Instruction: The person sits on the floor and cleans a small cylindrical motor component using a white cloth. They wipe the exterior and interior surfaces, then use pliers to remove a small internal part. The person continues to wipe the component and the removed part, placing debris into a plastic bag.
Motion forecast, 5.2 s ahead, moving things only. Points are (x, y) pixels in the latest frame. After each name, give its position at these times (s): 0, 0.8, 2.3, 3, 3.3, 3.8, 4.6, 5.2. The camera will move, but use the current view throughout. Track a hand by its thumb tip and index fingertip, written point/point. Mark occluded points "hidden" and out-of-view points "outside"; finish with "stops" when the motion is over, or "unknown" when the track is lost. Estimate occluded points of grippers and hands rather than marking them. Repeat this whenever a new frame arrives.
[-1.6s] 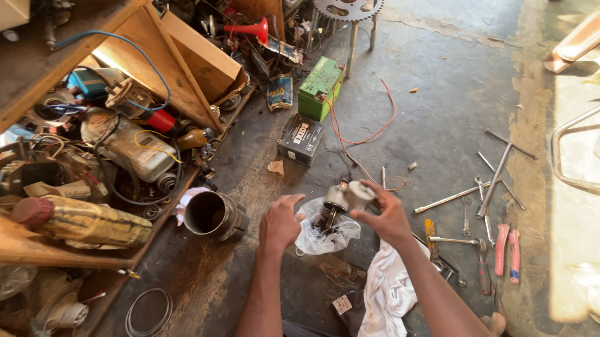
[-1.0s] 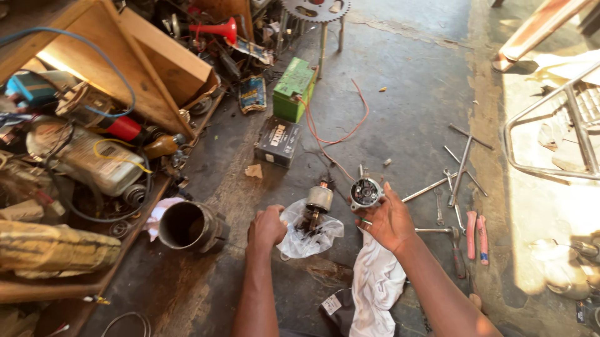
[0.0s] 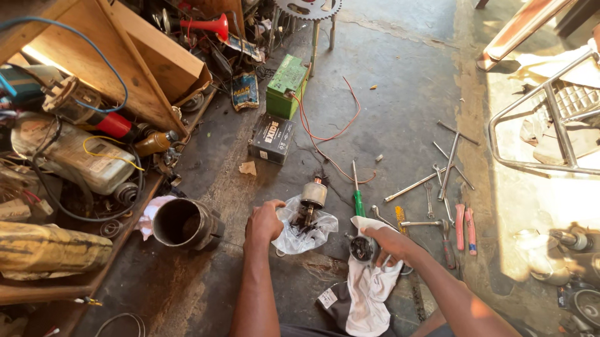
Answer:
silver motor end cap with brushes: (361, 248) hidden (372, 240) stops
small cylindrical motor housing: (314, 195) (312, 198) (311, 216) (314, 213) (319, 212) (318, 216) (314, 212) (313, 212)
pink-handled pliers: (465, 220) (465, 220) (465, 220) (465, 220) (465, 220) (465, 220) (474, 207) (351, 211)
left hand: (277, 223)/(283, 203) (275, 228)/(280, 211) (310, 228)/(313, 199) (314, 244)/(311, 197) (319, 236)/(313, 194) (318, 237)/(317, 199) (318, 233)/(312, 198) (318, 233)/(312, 197)
right hand: (364, 229)/(366, 241) (306, 192)/(336, 190) (311, 236)/(322, 194) (312, 232)/(321, 199) (313, 240)/(321, 195) (328, 251)/(324, 195) (467, 214)/(472, 216) (374, 237)/(355, 209)

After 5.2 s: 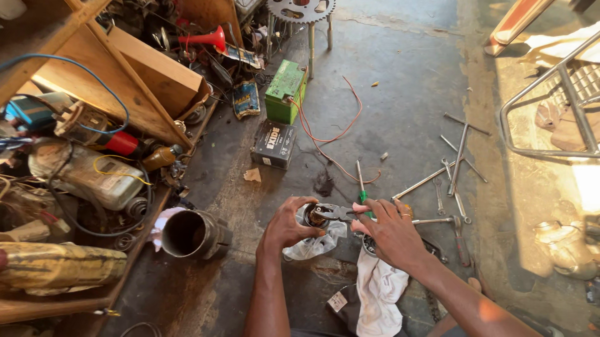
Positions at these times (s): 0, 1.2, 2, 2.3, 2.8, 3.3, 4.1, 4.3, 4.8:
small cylindrical motor housing: (315, 216) (316, 222) (318, 223) (317, 223) (317, 223) (311, 224) (310, 223) (307, 217) (292, 226)
motor armature with copper windings: (316, 215) (318, 221) (320, 221) (319, 221) (320, 221) (325, 209) (339, 200) (337, 207) (329, 222)
pink-handled pliers: (352, 214) (349, 223) (350, 222) (351, 223) (352, 223) (368, 213) (377, 204) (374, 207) (369, 221)
left hand: (322, 237)/(314, 201) (323, 245)/(323, 208) (323, 246)/(323, 209) (324, 245)/(322, 208) (326, 244)/(323, 208) (318, 240)/(311, 207) (316, 245)/(308, 210) (313, 237)/(303, 205) (295, 247)/(290, 212)
right hand: (379, 239)/(358, 211) (364, 239)/(367, 233) (371, 239)/(365, 230) (372, 239)/(365, 230) (378, 243)/(366, 230) (375, 236)/(367, 232) (399, 233)/(379, 215) (399, 239)/(378, 220) (386, 240)/(372, 228)

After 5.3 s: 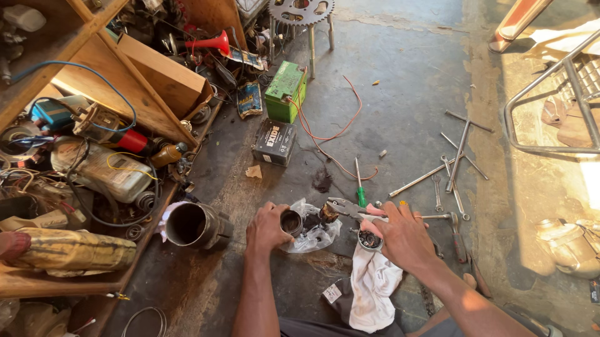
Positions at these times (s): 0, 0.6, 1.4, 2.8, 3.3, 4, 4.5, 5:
small cylindrical motor housing: (290, 222) (290, 222) (297, 224) (303, 210) (300, 207) (313, 213) (305, 209) (301, 203)
motor armature with copper windings: (325, 215) (329, 203) (395, 181) stops
pink-handled pliers: (359, 213) (372, 212) (430, 198) (346, 237) (357, 218) (399, 187) (393, 183) (457, 208)
left hand: (291, 241)/(287, 207) (293, 239)/(286, 207) (300, 243)/(296, 210) (316, 217)/(292, 204) (312, 218)/(293, 195) (327, 231)/(306, 199) (319, 226)/(293, 193) (314, 210)/(288, 187)
right hand: (387, 236)/(370, 223) (388, 240)/(373, 234) (430, 224)/(422, 217) (355, 255)/(346, 238) (361, 239)/(353, 222) (384, 224)/(387, 205) (382, 223)/(383, 209) (457, 238)/(453, 214)

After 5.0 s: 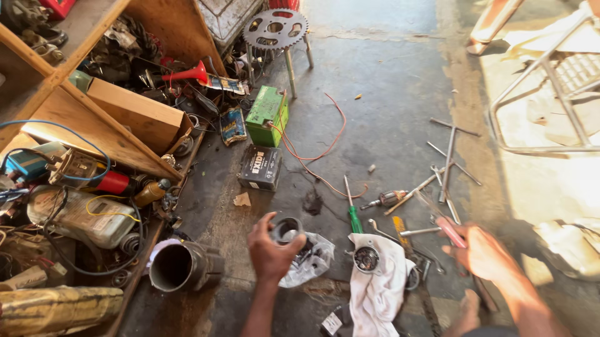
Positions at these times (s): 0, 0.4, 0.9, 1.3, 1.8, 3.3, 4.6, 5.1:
small cylindrical motor housing: (288, 231) (360, 246) (391, 227) stops
pink-handled pliers: (444, 224) (460, 249) (434, 246) (432, 245) (435, 258) (434, 250) stops
clear plastic bag with debris: (307, 259) (307, 259) (307, 259) (307, 259) (307, 259) (236, 235) (235, 222) (221, 206)
left hand: (302, 237)/(274, 215) (368, 254)/(348, 222) (399, 237)/(380, 206) (323, 256)/(309, 223) (298, 282)/(273, 223) (312, 263)/(298, 240) (267, 251)/(261, 236) (269, 251)/(261, 237)
right hand: (450, 250)/(443, 225) (461, 269)/(465, 258) (447, 274)/(444, 248) (439, 282)/(434, 250) (427, 253)/(431, 238) (279, 246)/(281, 232) (273, 206)/(274, 207) (259, 209)/(259, 208)

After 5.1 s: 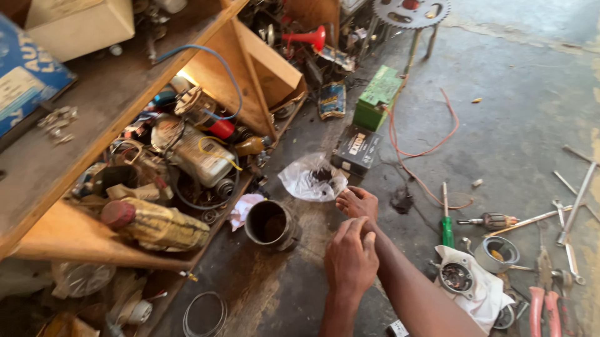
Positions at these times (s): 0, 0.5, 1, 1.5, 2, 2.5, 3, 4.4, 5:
small pale pink rag: (244, 209) (244, 209) (236, 237) (346, 284) (406, 268) (400, 262) (413, 190) (393, 195) (343, 193)
left hand: (372, 234)/(363, 218) (227, 229)/(228, 219) (234, 251)/(238, 251) (334, 291)/(331, 279) (361, 239)/(351, 229) (399, 256)/(390, 236) (368, 231)/(355, 216) (360, 223)/(357, 215) (298, 221)/(294, 213)
right hand: (346, 188)/(344, 187) (401, 249)/(396, 243) (413, 283)/(405, 278) (360, 285)/(355, 251) (434, 263)/(428, 264) (437, 254)/(437, 240) (424, 199)/(424, 194) (394, 199)/(398, 198) (340, 200)/(342, 196)

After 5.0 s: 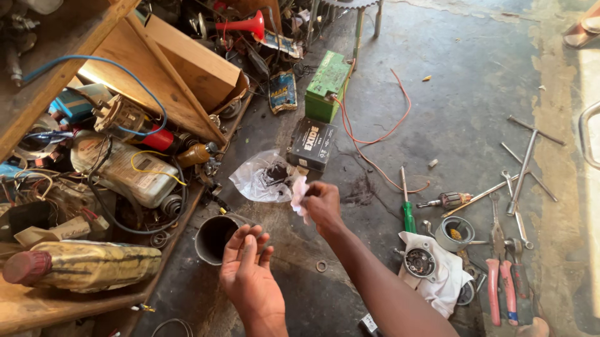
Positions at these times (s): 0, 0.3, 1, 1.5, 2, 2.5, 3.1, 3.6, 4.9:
silver motor end cap with brushes: (419, 262) (419, 262) (419, 262) (419, 262) (419, 262) (420, 260) (419, 260) (435, 259) (440, 275)
small pale pink rag: (300, 196) (269, 168) (263, 163) stops
left hand: (250, 238)/(245, 229) (249, 240)/(247, 229) (244, 242)/(243, 232) (258, 233)/(257, 223) (383, 260)/(375, 244) (402, 303)/(386, 282) (406, 297)/(387, 293) (426, 283)/(412, 235) (427, 277)/(436, 250)
right hand: (299, 202)/(301, 198) (277, 167)/(272, 160) (302, 199)/(300, 183) (350, 245)/(349, 227) (472, 286)/(470, 268) (425, 280)/(433, 241) (411, 281)/(420, 235) (423, 279)/(441, 230) (437, 269)/(438, 265)

